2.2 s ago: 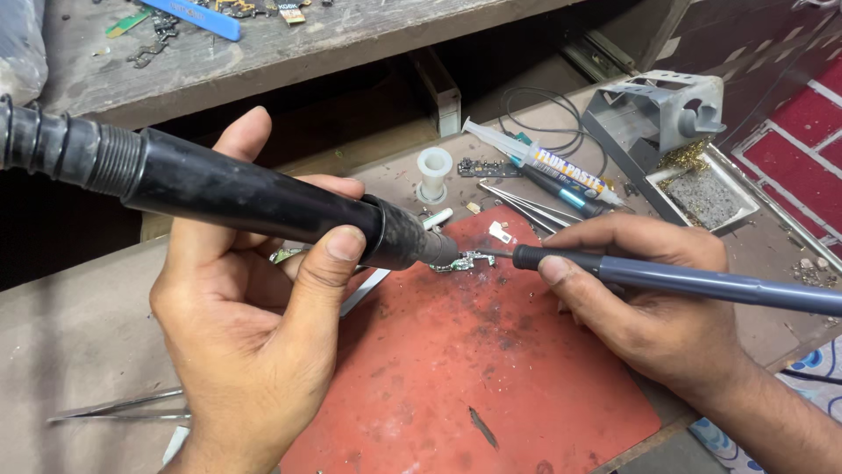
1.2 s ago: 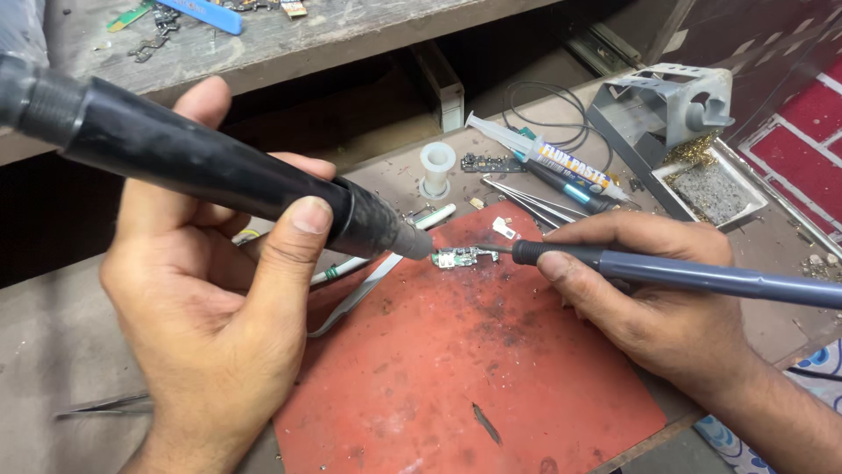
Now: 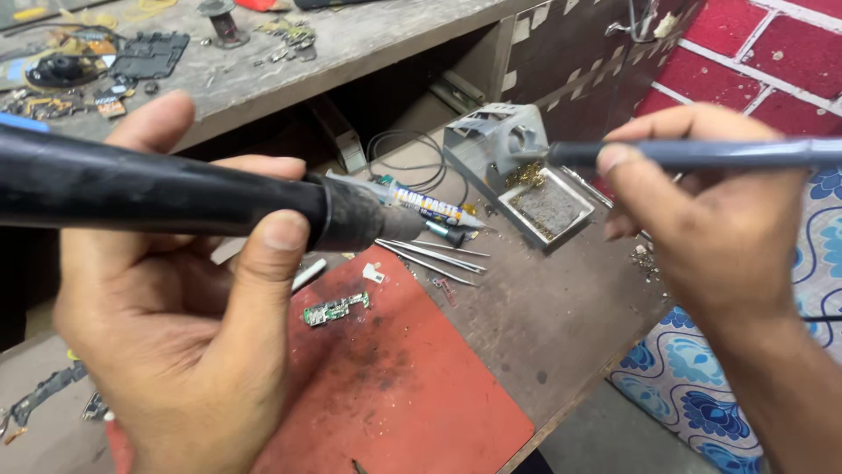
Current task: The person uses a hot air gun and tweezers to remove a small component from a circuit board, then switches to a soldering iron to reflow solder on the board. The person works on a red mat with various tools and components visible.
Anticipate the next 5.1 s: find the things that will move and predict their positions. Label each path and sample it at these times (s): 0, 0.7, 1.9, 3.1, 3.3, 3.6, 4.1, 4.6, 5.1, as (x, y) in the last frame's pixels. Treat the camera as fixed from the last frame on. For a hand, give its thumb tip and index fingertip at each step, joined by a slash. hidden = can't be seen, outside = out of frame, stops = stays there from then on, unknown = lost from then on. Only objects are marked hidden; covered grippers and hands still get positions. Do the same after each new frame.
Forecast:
black hot air gun: (151, 194) (270, 145) (83, 286) outside outside outside outside (1, 408) (1, 406)
blue-handled soldering iron: (697, 155) (686, 121) (488, 205) stops
straight metal tweezers: (432, 255) (432, 255) (414, 258) (423, 261) (424, 262) (424, 264) (427, 262) stops
small green circuit board: (335, 309) (335, 309) (335, 309) (335, 309) (335, 309) (335, 309) (354, 332) stops
left hand: (292, 209)/(173, 112) (403, 169)/(293, 75) (229, 289)/(139, 226) (76, 396)/outside (81, 398)/(4, 331) (88, 399)/(10, 335) (106, 404)/(36, 341) (131, 399)/(60, 338) (133, 398)/(64, 338)
right hand: (613, 155)/(609, 148) (593, 133)/(601, 137) (420, 288)/(427, 276) (364, 322)/(357, 283) (363, 324)/(356, 284) (363, 326)/(354, 289) (368, 321)/(357, 289) (368, 320)/(358, 290) (373, 317)/(365, 284)

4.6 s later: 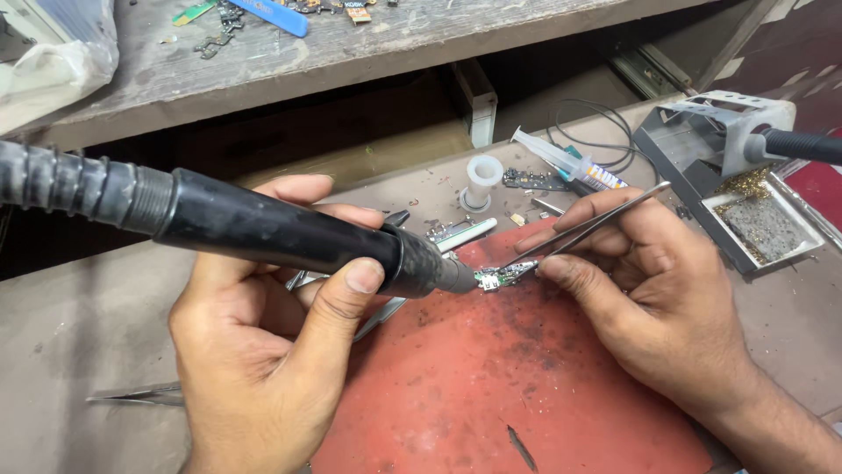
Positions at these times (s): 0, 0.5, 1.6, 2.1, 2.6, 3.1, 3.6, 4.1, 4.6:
black hot air gun: (274, 232) (272, 230) (259, 208) (263, 207) (254, 211) (254, 211) (254, 208) (268, 217) (266, 217)
left hand: (369, 260)/(320, 184) (368, 261)/(320, 186) (359, 242)/(306, 157) (362, 239)/(306, 159) (350, 239)/(296, 160) (351, 244)/(298, 165) (347, 238)/(298, 162) (363, 249)/(314, 167) (363, 248)/(312, 163)

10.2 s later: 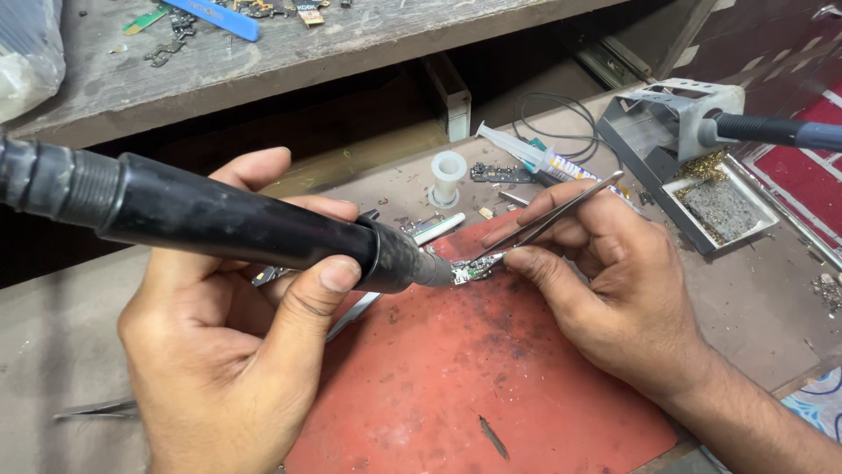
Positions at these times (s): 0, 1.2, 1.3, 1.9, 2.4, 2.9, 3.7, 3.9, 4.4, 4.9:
left hand: (346, 253)/(277, 158) (341, 251)/(269, 154) (340, 253)/(270, 160) (342, 250)/(264, 151) (338, 250)/(268, 156) (337, 251)/(266, 151) (345, 257)/(286, 168) (345, 255)/(279, 160) (338, 249)/(265, 151) (337, 250)/(260, 145)

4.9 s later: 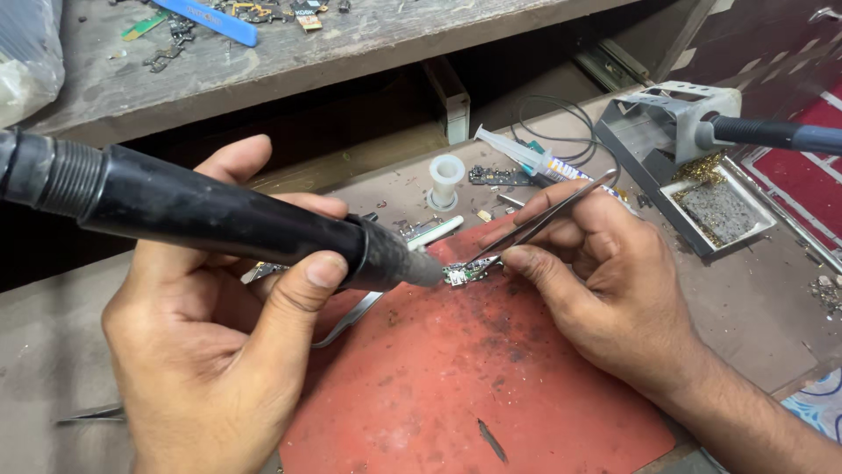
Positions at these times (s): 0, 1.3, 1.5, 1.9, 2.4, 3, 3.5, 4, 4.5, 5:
straight metal tweezers: (542, 217) (540, 220) (540, 221) (543, 224) (544, 224) (543, 218) (542, 219) (542, 220) (575, 202) (578, 195)
small silver connector component: (457, 276) (457, 276) (457, 276) (457, 276) (457, 276) (457, 276) (457, 276) (456, 281) (475, 235) (491, 234)
left hand: (335, 252)/(258, 147) (347, 254)/(265, 148) (343, 254)/(263, 148) (338, 251)/(256, 147) (334, 249)/(257, 145) (329, 250)/(249, 142) (328, 248)/(247, 136) (329, 249)/(237, 134) (330, 247)/(235, 131) (323, 245)/(227, 131)
right hand: (520, 251)/(520, 218) (517, 255)/(518, 220) (517, 257)/(518, 222) (516, 257)/(518, 227) (519, 257)/(523, 225) (524, 254)/(524, 219) (522, 256)/(522, 221) (520, 256)/(520, 224) (542, 227)/(558, 195) (550, 220)/(565, 187)

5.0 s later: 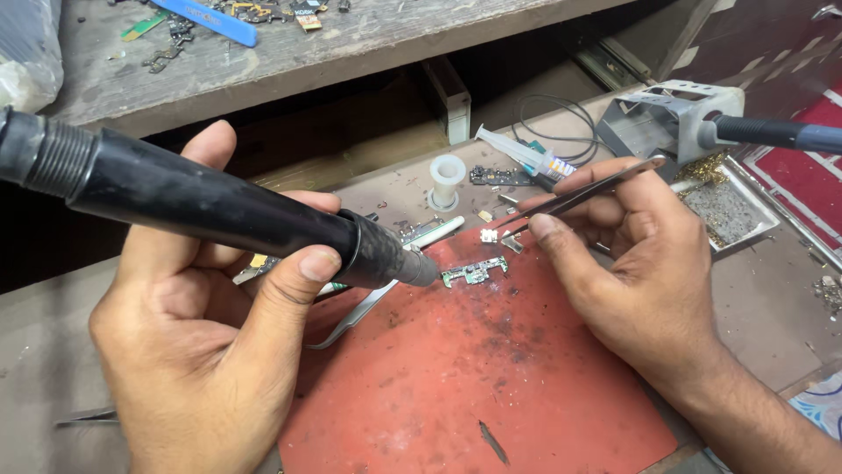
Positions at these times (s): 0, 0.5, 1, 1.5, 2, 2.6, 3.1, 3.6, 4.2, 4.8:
black hot air gun: (217, 204) (219, 208) (237, 212) (258, 220) (259, 219) (253, 220) (258, 222) (252, 213) stops
straight metal tweezers: (576, 196) (577, 195) (551, 216) stops
left hand: (319, 248)/(223, 133) (329, 248)/(232, 133) (341, 245)/(243, 138) (352, 251)/(258, 145) (354, 253)/(258, 147) (355, 252)/(259, 144) (358, 254)/(267, 147) (354, 248)/(263, 140) stops
right hand: (549, 221)/(563, 188) (539, 230)/(554, 188) (532, 245)/(536, 205) (531, 245)/(535, 207) (528, 245)/(532, 212) (530, 247)/(534, 213) (530, 248)/(532, 214) (529, 243)/(533, 206) stops

